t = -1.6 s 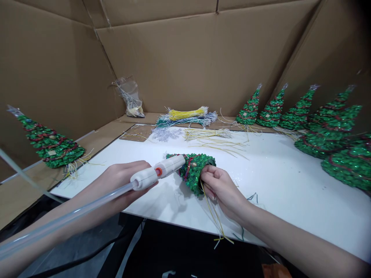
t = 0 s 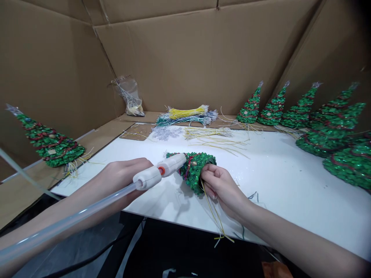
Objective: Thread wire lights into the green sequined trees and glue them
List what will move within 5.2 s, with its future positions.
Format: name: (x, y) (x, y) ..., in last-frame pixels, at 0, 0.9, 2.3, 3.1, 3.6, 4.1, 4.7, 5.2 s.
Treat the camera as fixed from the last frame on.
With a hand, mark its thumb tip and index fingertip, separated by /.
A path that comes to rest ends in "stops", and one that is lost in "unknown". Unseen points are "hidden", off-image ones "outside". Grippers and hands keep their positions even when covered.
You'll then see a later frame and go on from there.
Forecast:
white hot glue gun: (158, 172) (155, 162) (154, 153) (137, 151) (144, 154) (138, 158) (134, 163) (134, 163)
green sequined tree with wires: (195, 170) (195, 170) (195, 170) (198, 168) (211, 169) (213, 171) (213, 173) (212, 175)
left hand: (155, 176)/(144, 189) (159, 170)/(147, 177) (155, 169)/(146, 170) (144, 167)/(144, 166) (151, 162)/(150, 162) (146, 166)/(141, 169) (106, 184)/(108, 184) (190, 157)/(201, 150)
right hand: (199, 174)/(202, 177) (199, 174)/(203, 178) (199, 174)/(203, 178) (208, 174)/(213, 176) (222, 170)/(232, 174) (224, 174)/(235, 178) (224, 173)/(233, 180) (222, 181)/(230, 184)

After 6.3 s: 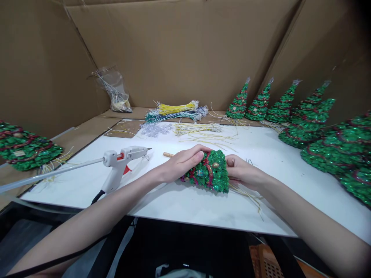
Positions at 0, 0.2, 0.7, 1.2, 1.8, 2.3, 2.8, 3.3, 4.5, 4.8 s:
left hand: (205, 154)/(215, 154) (205, 154)/(214, 154) (205, 154)/(214, 155) (205, 156)/(216, 155) (204, 157)/(215, 154) (204, 157)/(216, 155) (206, 157)/(216, 155) (205, 158)/(216, 155) (184, 169)/(196, 163) (183, 170)/(196, 162)
right hand: (211, 172)/(219, 177) (211, 172)/(219, 177) (212, 173)/(224, 179) (212, 176)/(222, 179) (212, 175)/(222, 179) (212, 175)/(222, 178) (213, 177)/(225, 178) (212, 176)/(223, 179) (226, 159)/(219, 176) (226, 160)/(221, 178)

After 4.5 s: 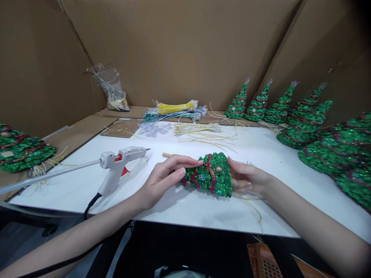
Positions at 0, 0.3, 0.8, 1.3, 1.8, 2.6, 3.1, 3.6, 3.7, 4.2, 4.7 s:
left hand: (185, 171)/(198, 165) (185, 172)/(197, 164) (184, 168)/(198, 166) (185, 166)/(197, 164) (185, 167)/(198, 165) (187, 166)/(199, 166) (183, 167)/(194, 162) (184, 169)/(196, 162) (184, 168)/(197, 163) (183, 167)/(195, 160) (180, 164)/(193, 153)
right hand: (227, 160)/(220, 177) (228, 161)/(223, 180) (229, 161)/(230, 179) (228, 161)/(232, 178) (226, 162)/(236, 180) (227, 163)/(237, 180) (228, 163)/(235, 181) (226, 163)/(236, 181) (225, 163)/(236, 182) (226, 162)/(244, 184) (226, 163)/(241, 184)

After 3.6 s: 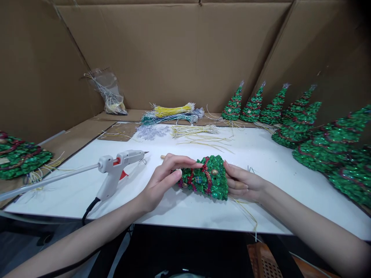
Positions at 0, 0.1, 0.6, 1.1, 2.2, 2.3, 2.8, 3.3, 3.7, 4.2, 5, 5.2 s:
left hand: (182, 171)/(194, 164) (182, 170)/(194, 165) (180, 169)/(193, 162) (177, 166)/(190, 156) (180, 161)/(195, 154) (180, 160)/(195, 153) (181, 158)/(196, 154) (182, 159)/(194, 150) (178, 161)/(191, 152) (178, 160)/(192, 153) (177, 170)/(192, 161) (179, 169)/(194, 161)
right hand: (222, 164)/(232, 182) (222, 164)/(233, 182) (222, 163)/(240, 184) (222, 164)/(237, 184) (221, 162)/(237, 186) (221, 162)/(237, 186) (223, 162)/(240, 184) (222, 164)/(231, 184) (222, 165)/(225, 184) (223, 166)/(229, 187) (226, 174)/(223, 188) (227, 174)/(222, 188)

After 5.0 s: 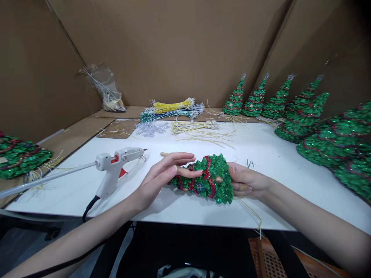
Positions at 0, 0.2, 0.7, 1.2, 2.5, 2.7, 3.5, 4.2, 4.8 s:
wooden stick tool: (164, 154) (164, 154) (164, 154) hidden hidden (181, 171) (187, 173) (190, 170) (192, 168)
left hand: (177, 167)/(192, 157) (179, 166)/(194, 157) (182, 165)/(194, 156) (176, 163)/(191, 151) (184, 144)/(191, 148) (184, 149)/(189, 147) (177, 177)/(175, 174) (181, 168)/(188, 167) (176, 157)/(187, 168)
right hand: (228, 170)/(224, 184) (229, 170)/(224, 184) (228, 169)/(226, 180) (230, 175)/(224, 189) (227, 170)/(223, 185) (227, 170)/(222, 184) (227, 170)/(232, 183) (227, 169)/(228, 182) (225, 168)/(232, 182)

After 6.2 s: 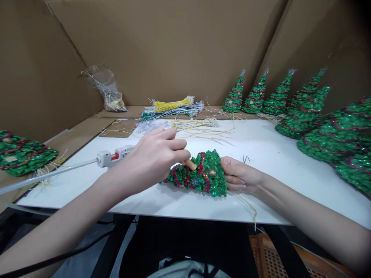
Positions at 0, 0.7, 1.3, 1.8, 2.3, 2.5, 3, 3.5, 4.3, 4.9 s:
wooden stick tool: (190, 164) (190, 164) (184, 159) (184, 157) (186, 161) stops
left hand: (174, 153)/(183, 163) (175, 155)/(184, 162) (176, 158)/(181, 158) (176, 157)/(182, 157) (176, 159)/(184, 162) (172, 158)/(183, 162) (168, 158)/(179, 164) (166, 164)/(175, 170) (181, 164)/(182, 163) (180, 163)/(183, 161)

